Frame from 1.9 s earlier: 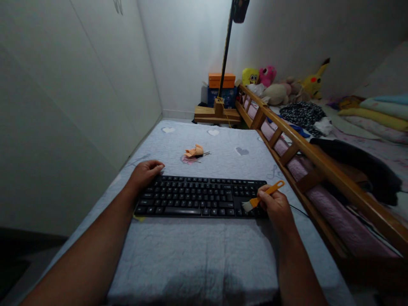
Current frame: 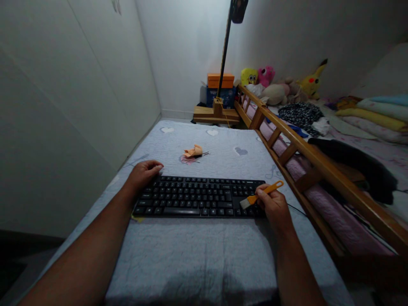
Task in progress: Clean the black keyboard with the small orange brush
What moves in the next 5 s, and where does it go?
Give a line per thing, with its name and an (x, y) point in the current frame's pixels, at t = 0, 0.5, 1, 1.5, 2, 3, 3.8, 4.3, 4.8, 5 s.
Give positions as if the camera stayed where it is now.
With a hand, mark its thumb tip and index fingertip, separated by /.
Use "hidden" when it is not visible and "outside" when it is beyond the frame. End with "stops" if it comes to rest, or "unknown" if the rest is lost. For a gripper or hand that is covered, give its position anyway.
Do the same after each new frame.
small orange brush: (261, 194) (268, 191) (259, 195) (260, 194) (266, 191) (274, 204) (274, 193) (234, 195) (242, 183) (243, 180)
right hand: (257, 189)/(257, 193) (263, 187)/(261, 191) (256, 190)/(255, 194) (256, 190)/(256, 194) (261, 188)/(259, 192) (269, 199)/(266, 204) (267, 191)/(263, 195) (230, 196)/(231, 199) (237, 182)/(237, 186) (239, 178)/(239, 182)

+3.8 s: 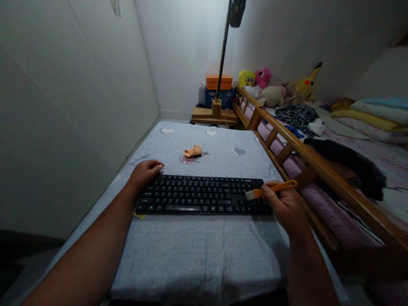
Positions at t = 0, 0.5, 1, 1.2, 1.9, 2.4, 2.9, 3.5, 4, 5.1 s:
small orange brush: (271, 190) (233, 192) (240, 181) (242, 178) (241, 176) (243, 176) (240, 178) (242, 175) (240, 179) (239, 180)
right hand: (264, 187)/(261, 191) (229, 193)/(230, 196) (236, 180)/(236, 184) (238, 176)/(237, 180) (237, 177)/(234, 179) (238, 177)/(235, 178) (235, 180)/(233, 182) (238, 175)/(235, 177) (235, 179)/(233, 182) (234, 183)/(233, 185)

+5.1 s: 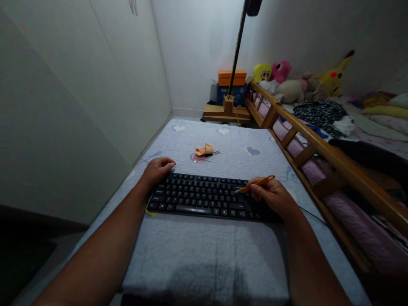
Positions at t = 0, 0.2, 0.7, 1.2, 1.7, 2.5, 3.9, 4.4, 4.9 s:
right hand: (249, 187)/(247, 189) (249, 187)/(247, 190) (249, 182)/(245, 181) (249, 187)/(244, 188) (253, 184)/(249, 185) (253, 187)/(250, 190) (252, 187)/(247, 189) stops

